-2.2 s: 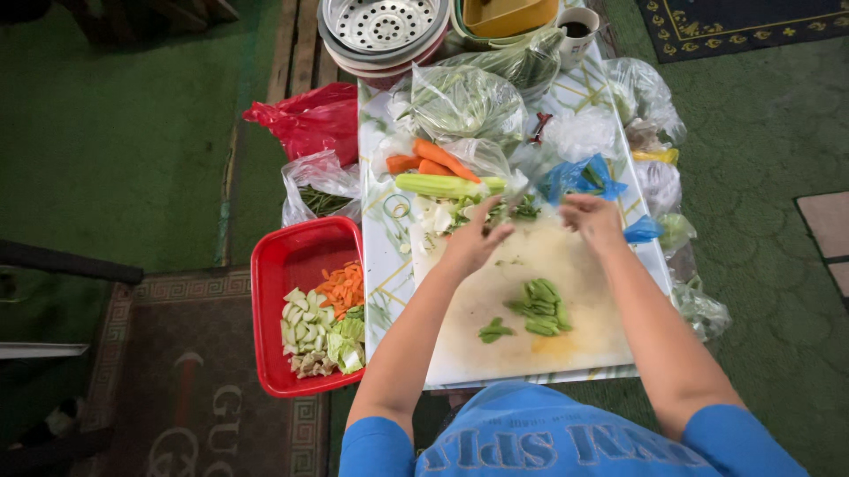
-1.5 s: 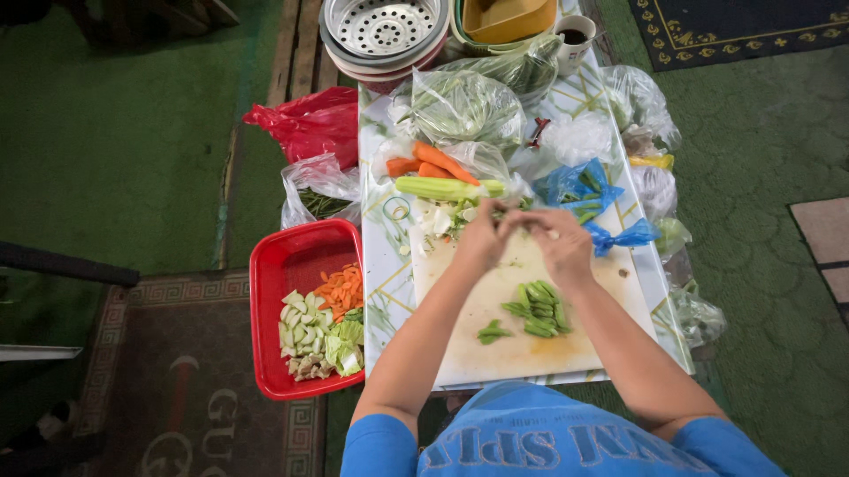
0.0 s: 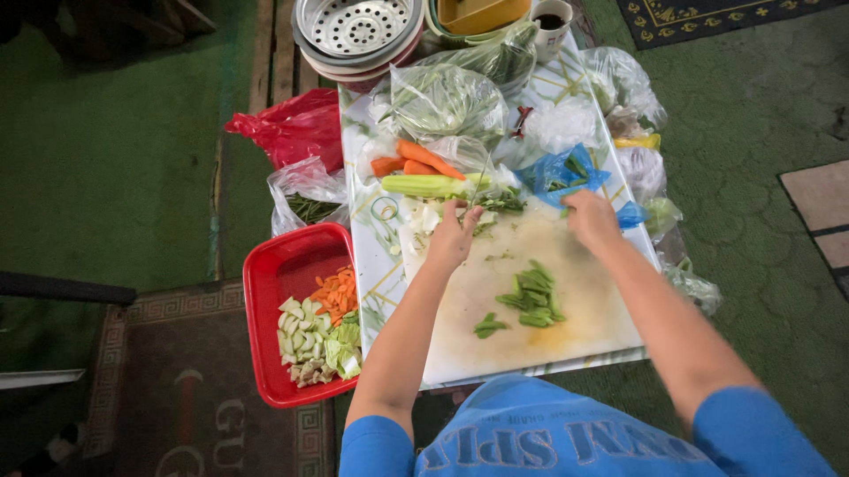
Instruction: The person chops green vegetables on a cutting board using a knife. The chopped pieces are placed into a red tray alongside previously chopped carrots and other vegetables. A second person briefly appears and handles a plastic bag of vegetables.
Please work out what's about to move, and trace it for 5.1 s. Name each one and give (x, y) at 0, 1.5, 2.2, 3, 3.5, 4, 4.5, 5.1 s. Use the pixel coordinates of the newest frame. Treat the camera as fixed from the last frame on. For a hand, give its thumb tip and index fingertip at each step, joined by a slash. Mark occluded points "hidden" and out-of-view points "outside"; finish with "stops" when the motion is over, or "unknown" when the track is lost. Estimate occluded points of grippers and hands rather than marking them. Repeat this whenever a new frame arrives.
kitchen knife with yellowish handle: (458, 225) (453, 240) (471, 231) (463, 238) (533, 225) (525, 227) (488, 224) (484, 210)
green pea pod: (564, 212) (508, 211) (518, 221) hidden hidden hidden hidden hidden
green pea pod: hidden hidden hidden hidden (566, 208) (544, 223) (505, 205) (485, 221)
left hand: (478, 202)/(464, 208) (474, 212)/(466, 205) (470, 210)/(481, 216) (479, 215)/(469, 215) (562, 225)/(539, 188) (554, 212)/(538, 213) (508, 212)/(497, 199) (494, 223)/(477, 201)
right hand: (569, 210)/(561, 202) (510, 210)/(520, 206) (512, 217)/(516, 216) (575, 168)/(575, 162) (556, 216)/(560, 208) (534, 227)/(543, 221) (509, 207)/(526, 199) (484, 215)/(489, 222)

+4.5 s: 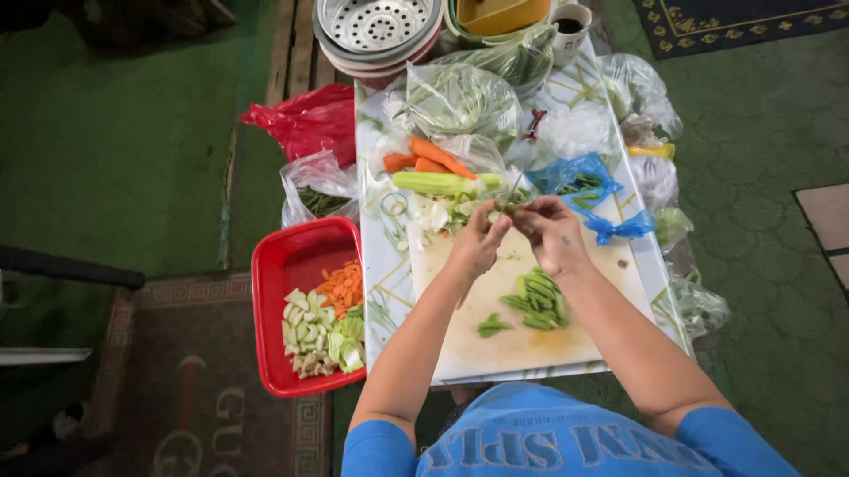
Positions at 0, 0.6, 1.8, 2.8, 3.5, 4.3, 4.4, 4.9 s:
kitchen knife with yellowish handle: (494, 228) (490, 215) (477, 213) (527, 223) (459, 227) (477, 202) (471, 207) (465, 211)
green pea pod: (512, 211) (491, 225) hidden hidden hidden hidden hidden hidden
green pea pod: hidden hidden hidden (543, 235) (541, 199) (498, 206) (513, 205) hidden
left hand: (515, 217)/(503, 204) (500, 227)/(484, 205) (484, 211)/(482, 219) (541, 238)/(529, 210) (481, 201)/(479, 211) (477, 191)/(490, 208) (476, 198)/(480, 217) (472, 205)/(472, 216)
right hand: (515, 212)/(532, 205) (490, 219)/(495, 227) (549, 195)/(548, 183) (526, 230)/(540, 231) (533, 198)/(542, 191) (493, 205)/(497, 197) (510, 207)/(519, 198) (561, 193)/(559, 187)

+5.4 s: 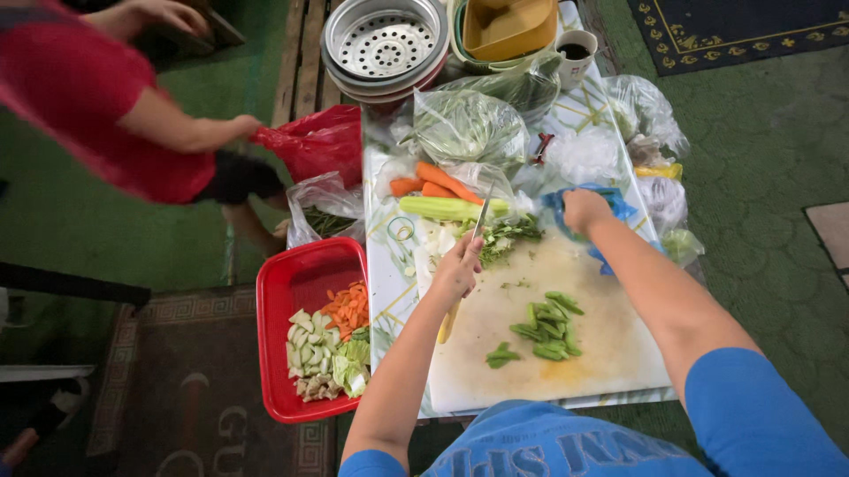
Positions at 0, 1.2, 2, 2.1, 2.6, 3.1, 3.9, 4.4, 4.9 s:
kitchen knife with yellowish handle: (474, 236) (527, 255) (510, 264) (508, 267) (495, 256) (473, 254) (520, 251) (556, 243) (467, 244)
green pea pod: hidden hidden (533, 257) (529, 261) (502, 271) hidden hidden hidden hidden
green pea pod: hidden hidden hidden hidden hidden hidden (590, 208) (565, 254) (551, 233)
left hand: (480, 236)/(480, 235) (543, 273)/(525, 226) (527, 261)/(522, 245) (526, 264)/(520, 255) (495, 252)/(501, 257) (482, 243)/(479, 238) (557, 245)/(541, 222) (568, 264)/(548, 234) (484, 229)/(473, 222)
right hand: (566, 207)/(567, 204) (547, 247)/(550, 244) (536, 258)/(546, 258) (529, 262)/(539, 260) (499, 270)/(500, 270) (569, 244)/(564, 240) (581, 220)/(583, 210) (558, 260)/(570, 266) (539, 230)/(555, 229)

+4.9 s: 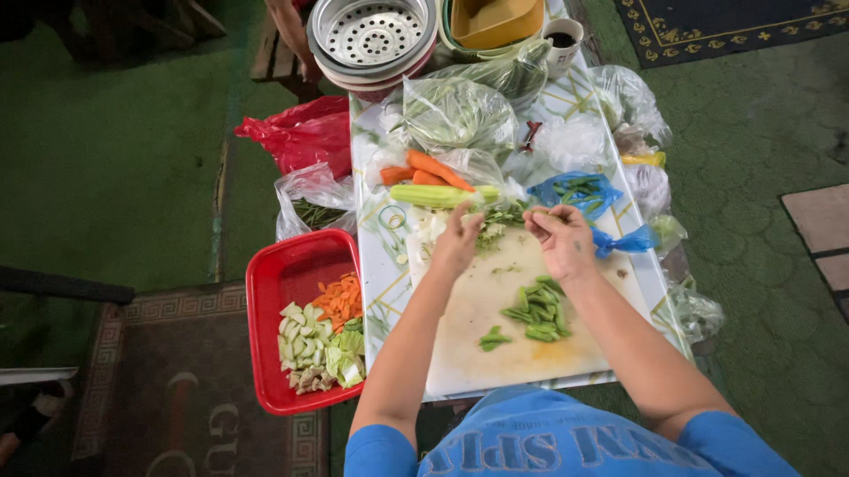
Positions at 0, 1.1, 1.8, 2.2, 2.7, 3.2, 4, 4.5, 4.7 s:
kitchen knife with yellowish handle: (463, 228) (457, 233) (476, 225) (507, 223) (497, 227) (517, 221) (494, 217) (462, 227) (452, 236)
green pea pod: (547, 216) (539, 285) hidden hidden hidden hidden hidden hidden hidden
green pea pod: hidden hidden (560, 226) (524, 235) (506, 234) (509, 242) (505, 219) (518, 246) (531, 286)
left hand: (481, 212)/(469, 207) (476, 206)/(471, 195) (487, 218)/(483, 212) (517, 238)/(505, 220) (514, 225)/(496, 228) (524, 237)/(498, 226) (507, 220)/(496, 217) (477, 207)/(469, 217) (465, 211)/(460, 212)
right hand: (535, 213)/(551, 211) (546, 281)/(541, 277) (552, 223)/(561, 209) (505, 239)/(509, 233) (504, 230)/(503, 244) (512, 226)/(512, 239) (506, 223)/(512, 216) (510, 255)/(512, 253) (541, 302)/(537, 292)

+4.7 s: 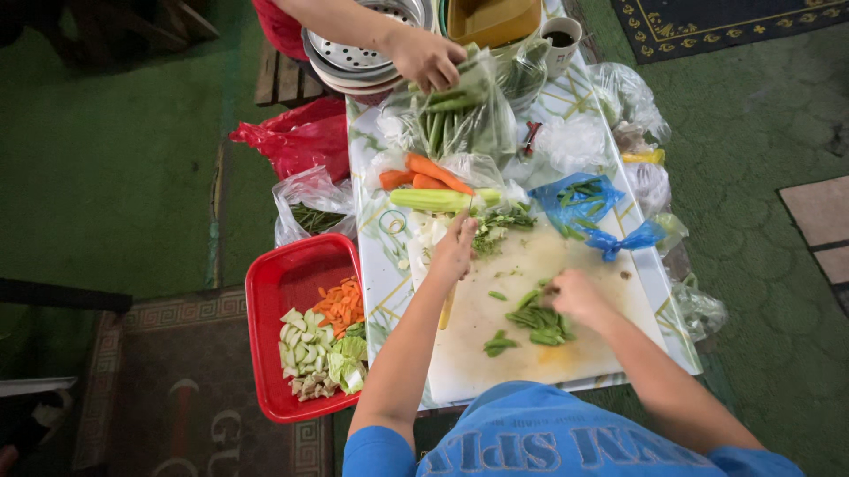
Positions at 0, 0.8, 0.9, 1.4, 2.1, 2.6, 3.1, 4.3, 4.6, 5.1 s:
kitchen knife with yellowish handle: (460, 241) (473, 234) (476, 233) (511, 227) (500, 218) (471, 230) (471, 232) (513, 231) (514, 230) (463, 248)
green pea pod: hidden hidden hidden (520, 239) (512, 222) (519, 233) hidden hidden hidden hidden
green pea pod: hidden hidden hidden hidden hidden hidden hidden (519, 247) (521, 244) (527, 222)
left hand: (473, 216)/(467, 216) (487, 226)/(481, 227) (491, 225)/(485, 226) (520, 240)/(504, 226) (505, 223)/(500, 219) (473, 210)/(479, 221) (486, 219)/(478, 221) (527, 248)/(503, 232) (528, 242)/(502, 235) (477, 216)/(463, 226)
right hand: (552, 306)/(548, 295) (578, 195)/(578, 203) (584, 207)/(584, 213) (513, 244)/(509, 231) (508, 225)/(526, 220) (508, 235)/(514, 227) (581, 193)/(570, 187) (508, 242)/(519, 257) (507, 239)/(517, 251) (527, 220)/(534, 217)

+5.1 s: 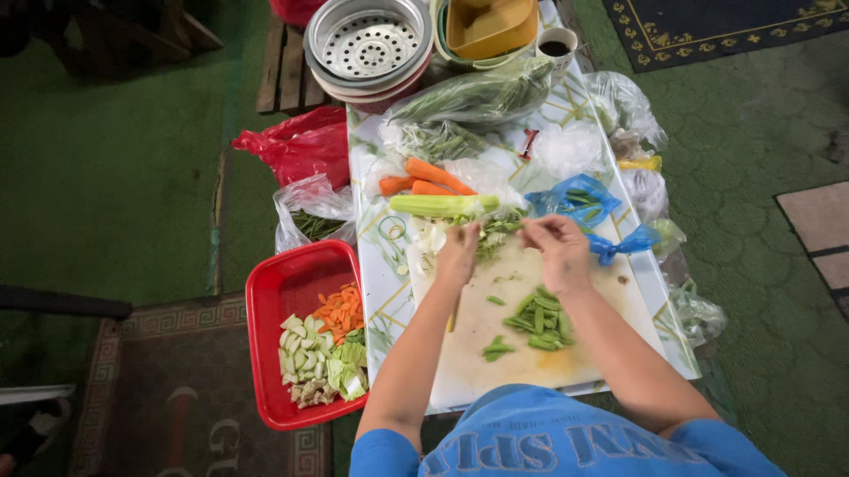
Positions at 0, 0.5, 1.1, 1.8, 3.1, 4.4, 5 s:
kitchen knife with yellowish handle: (464, 252) (486, 237) (463, 244) (468, 239) (529, 241) (518, 233) (472, 228)
blue plastic bag of pea pods: (574, 203) (574, 203) (574, 203) (557, 209) (572, 203) stops
green pea pod: (528, 225) (509, 228) (538, 300) hidden hidden hidden hidden
green pea pod: hidden hidden hidden hidden (541, 258) (530, 243) (529, 260)
left hand: (478, 220)/(465, 230) (509, 230)/(501, 224) (479, 227)/(469, 235) (491, 228)/(480, 227) (540, 259)/(523, 232) (530, 241)/(513, 234) (484, 211)/(480, 221)
right hand: (527, 224)/(534, 221) (502, 239)/(512, 221) (535, 303)/(536, 297) (567, 202)/(568, 197) (533, 254)/(532, 266) (508, 237)/(520, 238) (524, 258)/(529, 255)

